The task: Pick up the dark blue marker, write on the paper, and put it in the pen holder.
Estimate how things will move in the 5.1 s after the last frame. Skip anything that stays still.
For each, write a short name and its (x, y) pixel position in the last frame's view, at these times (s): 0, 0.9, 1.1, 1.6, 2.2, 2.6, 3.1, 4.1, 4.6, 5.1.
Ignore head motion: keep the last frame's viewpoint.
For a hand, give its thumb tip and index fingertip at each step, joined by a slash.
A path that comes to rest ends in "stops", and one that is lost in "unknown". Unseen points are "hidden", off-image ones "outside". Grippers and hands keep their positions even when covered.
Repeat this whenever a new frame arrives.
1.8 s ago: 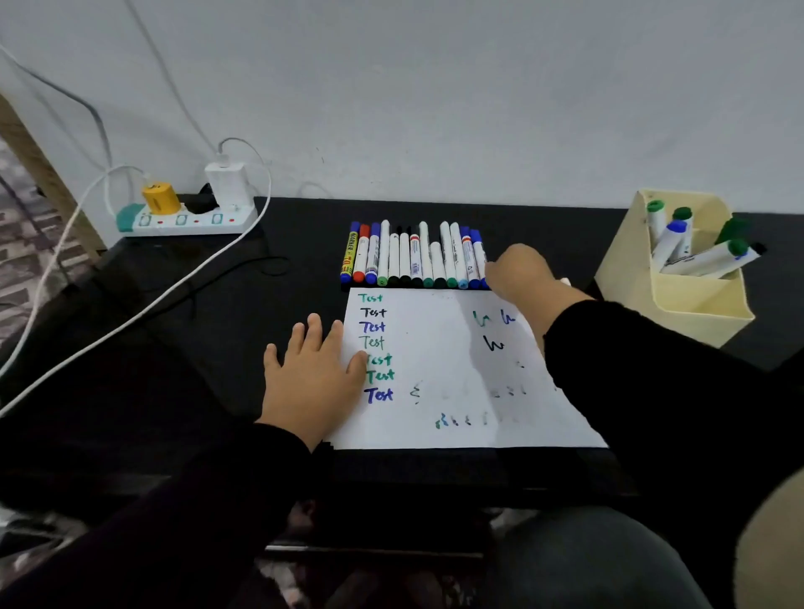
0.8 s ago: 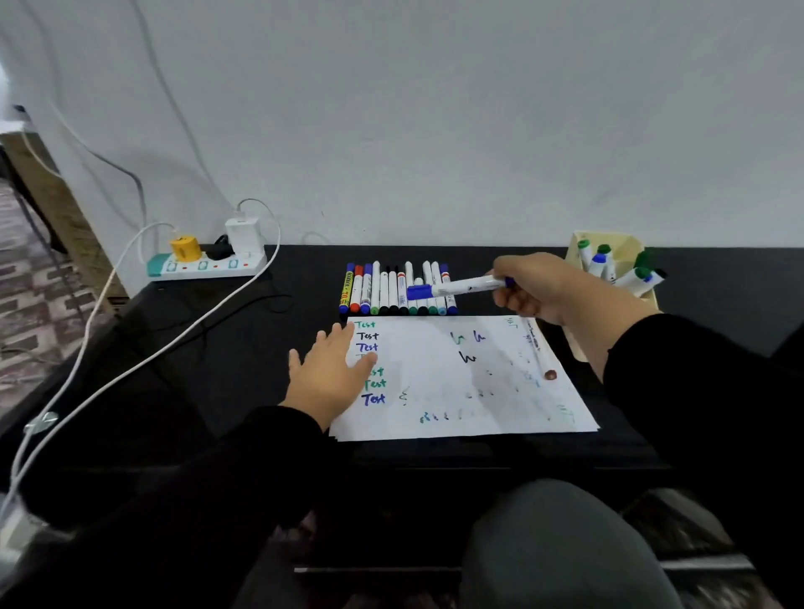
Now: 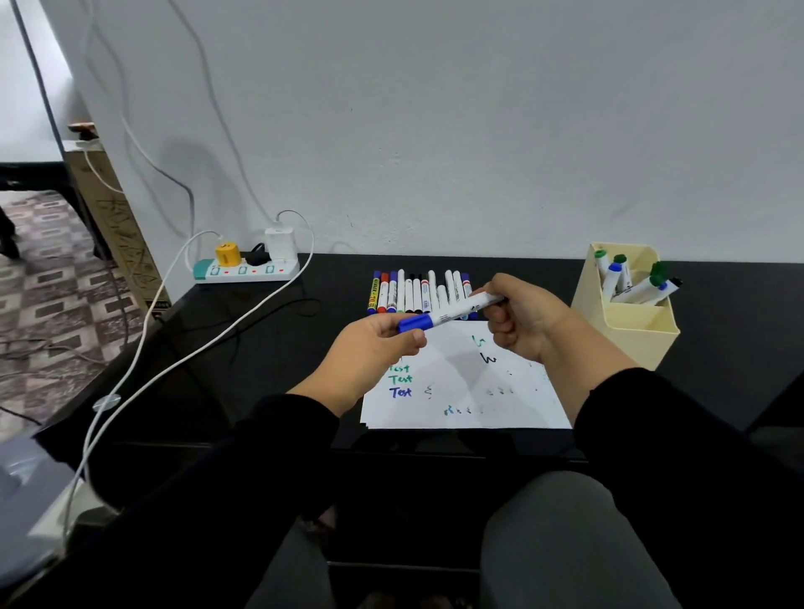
white marker with dark blue ends: (452, 311) (448, 310) (502, 308) (470, 316) (442, 362) (431, 373) (431, 371) (439, 372) (447, 365) (469, 316)
blue marker cap: (415, 324) (419, 337) (378, 348) (359, 351) (351, 373) (352, 373) (353, 372) (352, 372) (352, 373) (381, 351)
left hand: (424, 331)/(424, 317) (426, 336)/(424, 347) (390, 347)/(382, 335) (367, 345)/(359, 334) (361, 368)/(357, 359) (360, 368)/(354, 358) (361, 370)/(354, 358) (361, 369)/(354, 359) (361, 370)/(354, 360) (395, 352)/(389, 339)
right hand: (484, 291)/(480, 298) (430, 313)/(435, 319) (479, 308)/(483, 313) (442, 301)/(449, 322) (411, 357)/(434, 369) (395, 367)/(418, 380) (401, 365)/(423, 377) (412, 369)/(432, 378) (424, 366)/(442, 372) (442, 301)/(454, 318)

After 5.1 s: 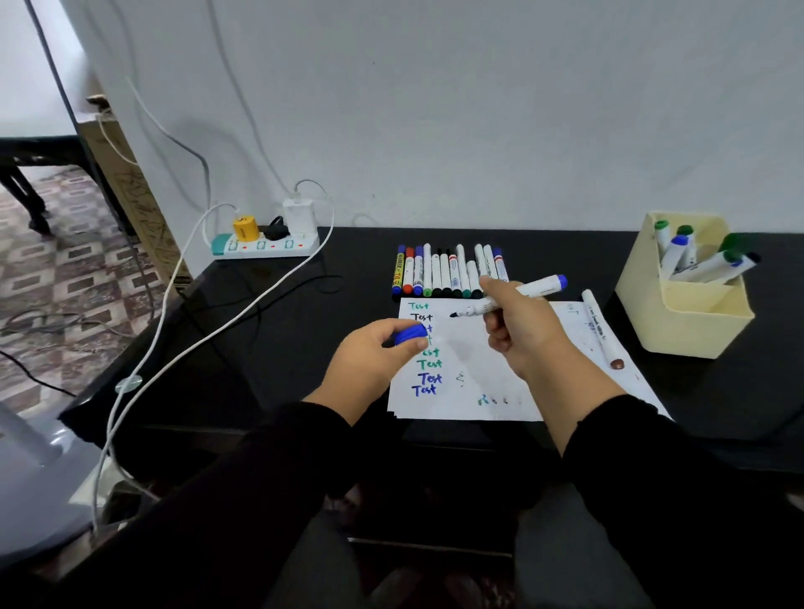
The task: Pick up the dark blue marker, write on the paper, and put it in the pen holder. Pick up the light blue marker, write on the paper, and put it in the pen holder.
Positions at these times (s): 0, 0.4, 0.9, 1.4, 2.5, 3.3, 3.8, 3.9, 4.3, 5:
white marker with dark blue ends: (510, 296) (515, 272) (527, 254) (514, 262) (677, 234) (681, 242) stops
blue marker with red band: (500, 265) (500, 265) (500, 265) (500, 265) (500, 265) (500, 265) (500, 265) (500, 265) (500, 265) (518, 248)
blue marker cap: (410, 334) (455, 306) (474, 279) (466, 285) hidden hidden hidden hidden hidden hidden
dark blue marker cap: (498, 252) (498, 252) (498, 252) (498, 252) (498, 252) (498, 252) (498, 252) (498, 252) (498, 252) (509, 234)
left hand: (426, 335)/(419, 320) (478, 311)/(474, 293) (483, 281)/(489, 284) (473, 280)/(461, 268) (404, 345)/(372, 322) stops
right hand: (478, 280)/(494, 298) (482, 252)/(505, 281) (511, 251)/(524, 257) (498, 240)/(492, 261) (670, 246)/(693, 247) (662, 269)/(722, 253) (612, 262)/(625, 265) (588, 265)/(596, 268) (514, 276)/(522, 290) (525, 253)/(533, 273)

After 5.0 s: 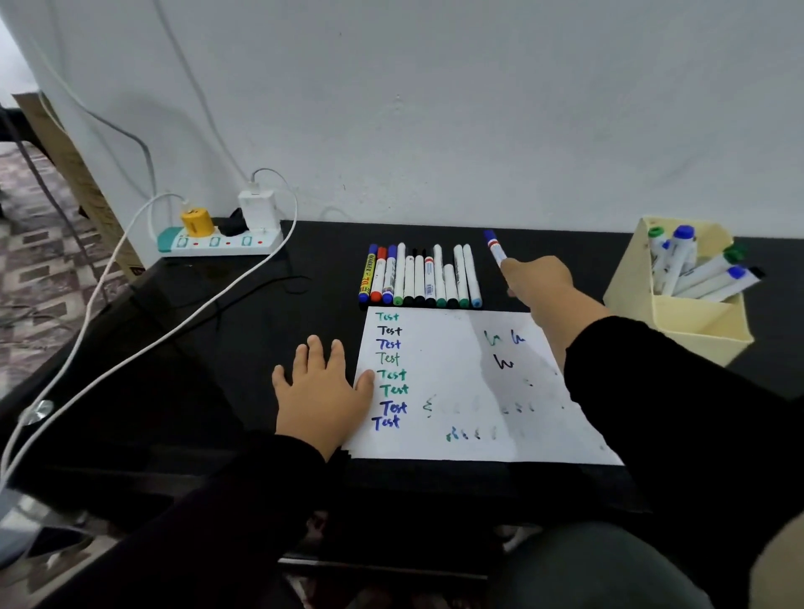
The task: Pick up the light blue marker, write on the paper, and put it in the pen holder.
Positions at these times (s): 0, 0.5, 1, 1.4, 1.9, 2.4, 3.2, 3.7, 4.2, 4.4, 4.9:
blue marker with red band: (499, 255) (486, 299) (485, 307) (476, 310) (460, 320) (454, 309) (432, 301) (477, 312) (456, 393) stops
dark blue marker cap: (490, 236) (440, 319) (428, 335) (419, 333) (418, 348) (416, 346) (397, 329) (356, 364) (349, 380) stops
left hand: (366, 363)/(333, 334) (429, 339)/(388, 284) (446, 340)/(445, 334) (430, 338)/(429, 339) (427, 355)/(421, 377) (424, 353)/(423, 365) (398, 327)/(400, 358) (364, 362)/(357, 345) (358, 379)/(353, 362) stops
right hand: (506, 260)/(515, 283) (530, 269)/(540, 275) (476, 281)/(482, 307) (469, 285)/(463, 313) (443, 310)/(442, 321) (437, 302)/(438, 306) (416, 297)/(417, 300) (440, 291)/(447, 316) (411, 379)/(441, 401) (410, 386)/(439, 405) (415, 389)/(443, 405)

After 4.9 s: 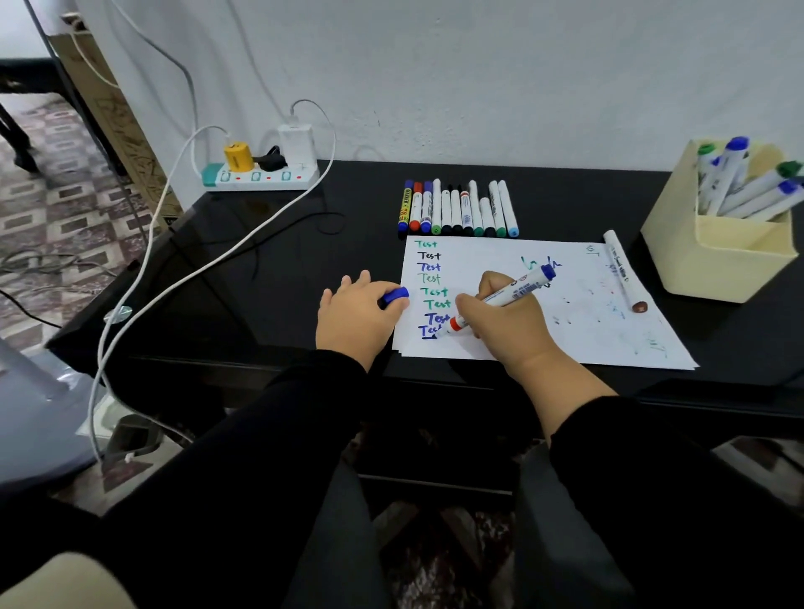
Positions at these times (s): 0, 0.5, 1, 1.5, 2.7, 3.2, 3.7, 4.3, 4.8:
blue marker with red band: (499, 299) (502, 299) (512, 296) (526, 289) (545, 188) (545, 191) (578, 187) (721, 215) (700, 217)
dark blue marker cap: (393, 296) (393, 296) (394, 297) (393, 297) (473, 223) (477, 224) (512, 205) hidden hidden
left hand: (403, 293)/(398, 282) (403, 294)/(398, 282) (404, 293)/(398, 282) (404, 293)/(398, 281) (482, 218)/(484, 227) (484, 221)/(489, 230) (447, 239)/(401, 212) (426, 280)/(393, 257) (426, 282)/(393, 258)
right hand: (460, 297)/(488, 306) (468, 300)/(491, 306) (478, 296)/(501, 304) (491, 288)/(516, 295) (506, 163)/(525, 192) (508, 191)/(521, 197) (540, 166)/(546, 184) (709, 221)/(751, 207) (683, 235)/(726, 220)

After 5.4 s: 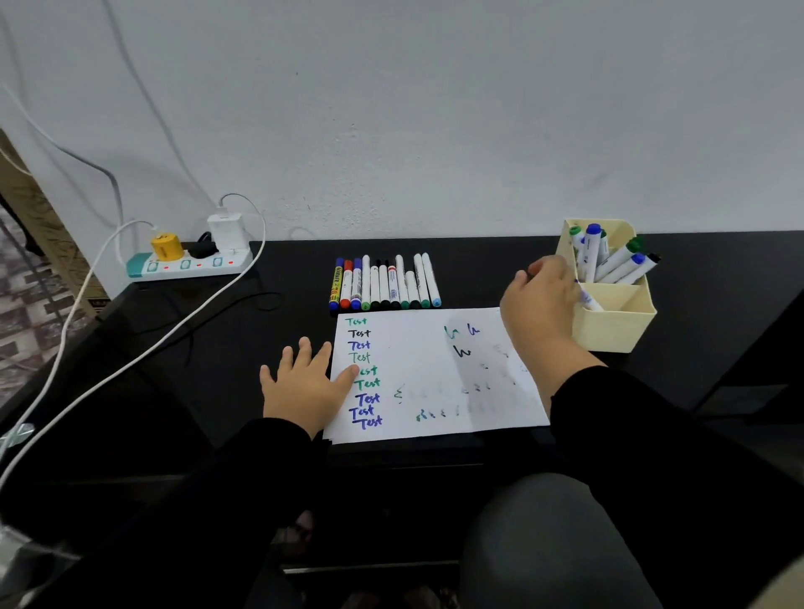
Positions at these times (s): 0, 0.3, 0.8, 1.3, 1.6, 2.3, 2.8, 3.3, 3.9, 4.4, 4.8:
white marker with light blue end: (431, 280) (431, 280) (425, 268) (430, 271) (413, 316) (422, 306) (414, 289) (415, 287) (419, 269) (416, 281) (415, 283)
white marker cap: (426, 259) (426, 259) (425, 257) (407, 270) (372, 332) (382, 333) (385, 328) (372, 339) (346, 344) stops
left hand: (355, 361)/(325, 338) (354, 359)/(324, 334) (354, 359)/(323, 335) (344, 354)/(311, 322) (382, 333)/(368, 295) (391, 336)/(389, 344) (388, 322)/(391, 335) (374, 331)/(377, 340) (352, 336)/(345, 320) (351, 341)/(348, 328) (353, 341)/(349, 329)
right hand: (528, 269)/(539, 265) (470, 281)/(469, 267) (437, 288)/(439, 292) (461, 272)/(458, 286) (462, 287)/(452, 307) (402, 294)/(404, 313) (398, 288)/(401, 301) (402, 293)/(405, 301) (392, 283)/(396, 289) (401, 289)/(416, 295) (401, 290)/(416, 295)

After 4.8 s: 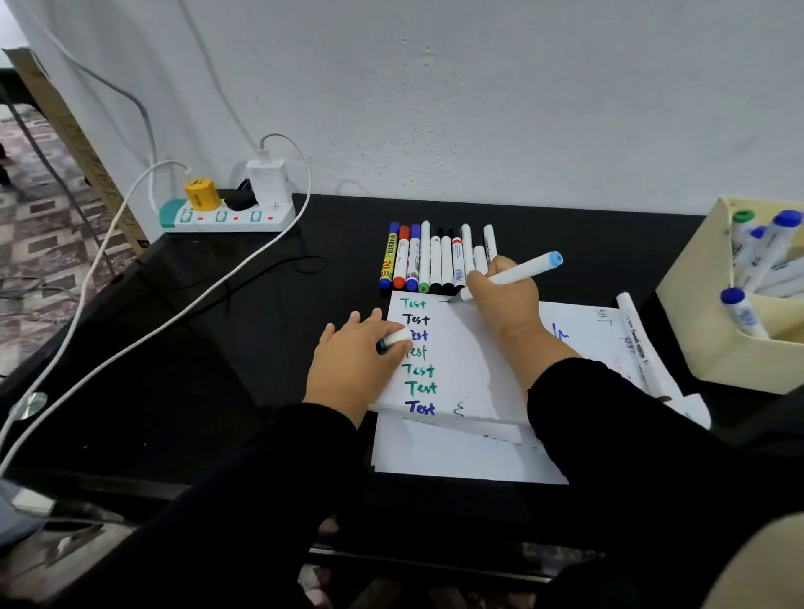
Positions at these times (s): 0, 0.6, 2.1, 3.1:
white marker with light blue end: (507, 278) (520, 271) (519, 284) (609, 285)
white marker cap: (394, 338) (395, 339) (395, 339) (463, 330)
left hand: (407, 334)/(403, 316) (408, 335)/(402, 316) (408, 335)/(402, 317) (488, 340)/(485, 327)
right hand: (473, 274)/(494, 284) (479, 272)/(503, 280) (486, 283)/(505, 289) (538, 272)/(588, 299)

